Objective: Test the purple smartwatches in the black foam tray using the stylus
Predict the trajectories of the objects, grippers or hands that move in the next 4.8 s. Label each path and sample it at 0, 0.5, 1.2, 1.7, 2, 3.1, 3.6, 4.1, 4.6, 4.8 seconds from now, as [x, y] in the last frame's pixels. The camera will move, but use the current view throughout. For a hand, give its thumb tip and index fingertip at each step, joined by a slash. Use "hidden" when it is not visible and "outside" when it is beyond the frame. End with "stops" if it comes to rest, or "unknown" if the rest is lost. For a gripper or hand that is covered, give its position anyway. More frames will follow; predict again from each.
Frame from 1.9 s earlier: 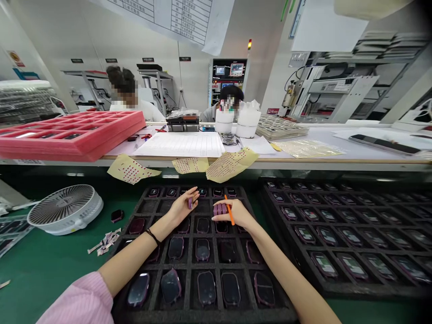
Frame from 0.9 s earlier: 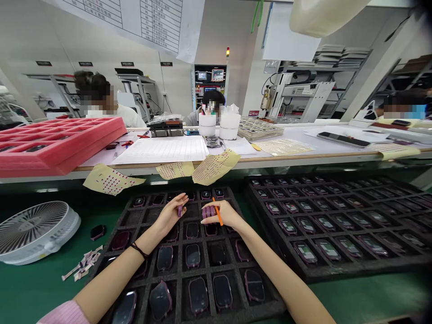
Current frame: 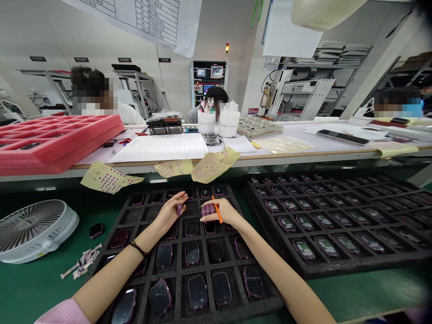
orange stylus: [217, 210] [218, 209] [218, 207] [218, 208] [218, 208] [220, 211] [220, 200] [224, 197] stops
stack of purple smartwatches: [208, 210] [209, 209] [209, 207] [208, 208] [208, 209] [207, 217] [197, 205] [179, 207] hidden hidden
left hand: [183, 201]/[185, 193] [183, 200]/[185, 192] [184, 200]/[186, 191] [183, 200]/[186, 192] [184, 200]/[186, 192] [207, 233]/[212, 206] [200, 213]/[207, 200] [179, 218]/[190, 203] [164, 221]/[173, 207] [175, 221]/[184, 207]
right hand: [201, 222]/[201, 211] [202, 222]/[202, 209] [203, 221]/[202, 207] [202, 222]/[202, 210] [202, 222]/[202, 210] [202, 220]/[199, 212] [207, 197]/[205, 190] [213, 192]/[210, 190] stops

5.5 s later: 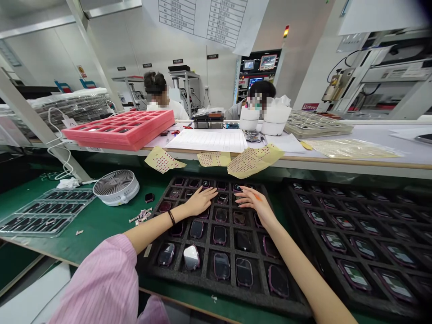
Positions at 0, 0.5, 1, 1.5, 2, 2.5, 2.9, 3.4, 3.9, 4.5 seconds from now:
orange stylus: [256, 194] [256, 194] [254, 195] [258, 195] [258, 196] [252, 197] [239, 201] [187, 212] [196, 207] [197, 206]
stack of purple smartwatches: hidden [165, 205] [172, 200] [191, 203] [204, 210] [223, 215] [220, 212] [185, 210] [182, 210] [181, 210]
left hand: [211, 200]/[220, 194] [165, 209]/[174, 204] [176, 209]/[181, 199] [191, 212]/[199, 203] [202, 217]/[212, 207] [217, 220]/[231, 214] [218, 220]/[225, 206] [184, 220]/[189, 197] [147, 217]/[147, 218] [161, 207]/[159, 211]
right hand: [243, 189]/[239, 187] [243, 189]/[239, 187] [243, 191]/[239, 189] [246, 189]/[242, 187] [246, 190]/[241, 188] [240, 191]/[237, 188] [225, 198]/[226, 194] [175, 210]/[180, 201] [183, 202]/[175, 202] [183, 201]/[177, 199]

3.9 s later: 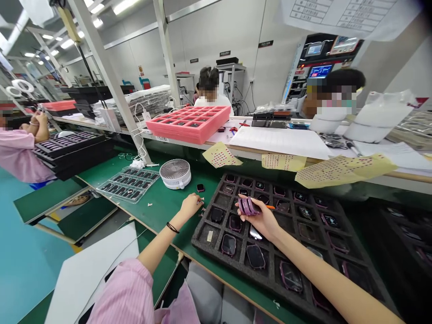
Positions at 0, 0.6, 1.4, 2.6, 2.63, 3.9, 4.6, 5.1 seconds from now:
stack of purple smartwatches: [248, 206] [246, 205] [247, 204] [244, 214] [244, 214] [251, 207] [252, 205] [256, 203]
left hand: [203, 204]/[201, 204] [225, 198]/[219, 201] [240, 201]/[234, 205] [242, 218]/[230, 216] [243, 219]/[230, 216] [243, 204]/[244, 206] [249, 203]/[245, 201] [252, 209]/[252, 195]
right hand: [250, 198]/[240, 196] [249, 197]/[241, 194] [249, 198]/[245, 191] [247, 206]/[235, 199] [247, 207]/[234, 199] [251, 197]/[241, 196] [253, 199]/[251, 192] [260, 196]/[258, 192]

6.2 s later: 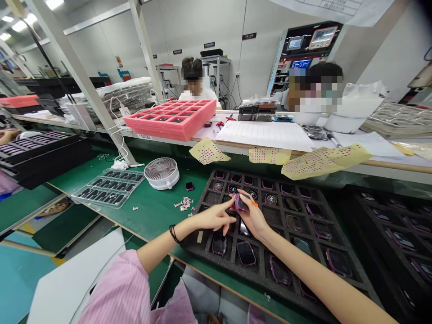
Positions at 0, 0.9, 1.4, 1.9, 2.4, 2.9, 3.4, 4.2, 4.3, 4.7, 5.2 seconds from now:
orange stylus: [252, 201] [251, 202] [250, 203] [247, 205] [243, 207] [246, 206] [245, 205] [247, 206] stops
stack of purple smartwatches: [238, 202] [236, 203] [238, 208] [236, 213] [231, 214] [232, 213] [232, 212] [233, 216] [233, 217] [233, 217] [233, 221]
left hand: [233, 216]/[234, 196] [193, 191]/[195, 193] [232, 216]/[233, 218] [233, 217]/[234, 218] [226, 211]/[219, 201] [187, 217]/[191, 216] [194, 192]/[197, 190] [230, 214]/[234, 215] [232, 214]/[235, 215] [233, 216]/[233, 210] [237, 218]/[232, 209]
right hand: [240, 195]/[239, 190] [239, 196]/[232, 192] [236, 199]/[229, 204] [232, 203]/[226, 212] [230, 205]/[222, 209] [233, 203]/[223, 204] [233, 202]/[222, 204] [232, 204]/[223, 212] [232, 204]/[222, 212] [231, 205]/[221, 214] [232, 209]/[225, 219]

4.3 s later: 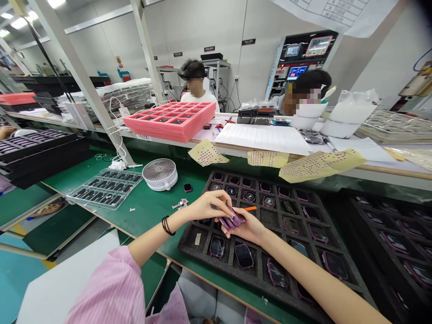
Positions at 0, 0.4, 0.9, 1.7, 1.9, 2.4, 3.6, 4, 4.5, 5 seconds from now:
orange stylus: [246, 209] [246, 208] [248, 211] [267, 201] [271, 202] [285, 209] [288, 207] [286, 208] stops
stack of purple smartwatches: [232, 220] [232, 219] [232, 223] [263, 198] [261, 198] [259, 206] [270, 202] [269, 202] stops
left hand: [231, 216]/[234, 217] [232, 219]/[232, 213] [236, 221]/[231, 212] [257, 204]/[269, 192] [257, 204]/[267, 193] [264, 219]/[271, 200] [247, 192]/[250, 189] [251, 196]/[252, 192] [251, 196]/[252, 193] [248, 194]/[252, 187]
right hand: [231, 207]/[221, 215] [230, 208]/[220, 216] [231, 212]/[224, 221] [254, 200]/[258, 185] [258, 198]/[259, 184] [261, 206]/[256, 200] [266, 198]/[265, 193] unknown

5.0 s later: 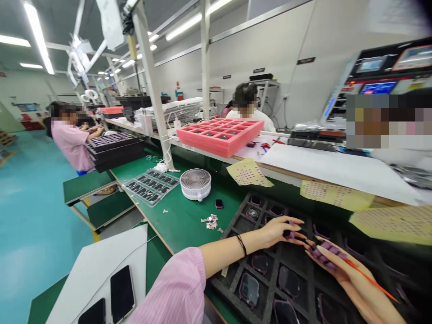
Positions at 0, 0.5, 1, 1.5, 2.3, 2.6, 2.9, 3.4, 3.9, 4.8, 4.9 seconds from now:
orange stylus: [361, 274] [351, 272] [346, 278] [350, 280] [339, 266] [347, 267] outside outside outside hidden hidden
stack of purple smartwatches: [329, 255] [320, 255] [313, 257] [310, 261] [325, 274] hidden hidden hidden hidden hidden hidden
purple smartwatch: [290, 233] [259, 223] hidden hidden hidden hidden hidden hidden hidden hidden hidden
stack of purple smartwatches: hidden hidden hidden hidden hidden hidden [343, 281] [392, 302] outside outside outside
left hand: [299, 231]/[306, 224] [265, 228]/[275, 217] [252, 224]/[261, 217] [306, 273]/[324, 252] [282, 249]/[292, 239] [274, 245]/[287, 243] [344, 283]/[358, 286] [394, 319]/[408, 303] outside outside outside
right hand: [320, 250]/[317, 239] [311, 251]/[306, 236] [303, 258]/[299, 240] [305, 260]/[295, 242] [316, 255]/[309, 242] [326, 256]/[318, 243] outside outside outside outside outside

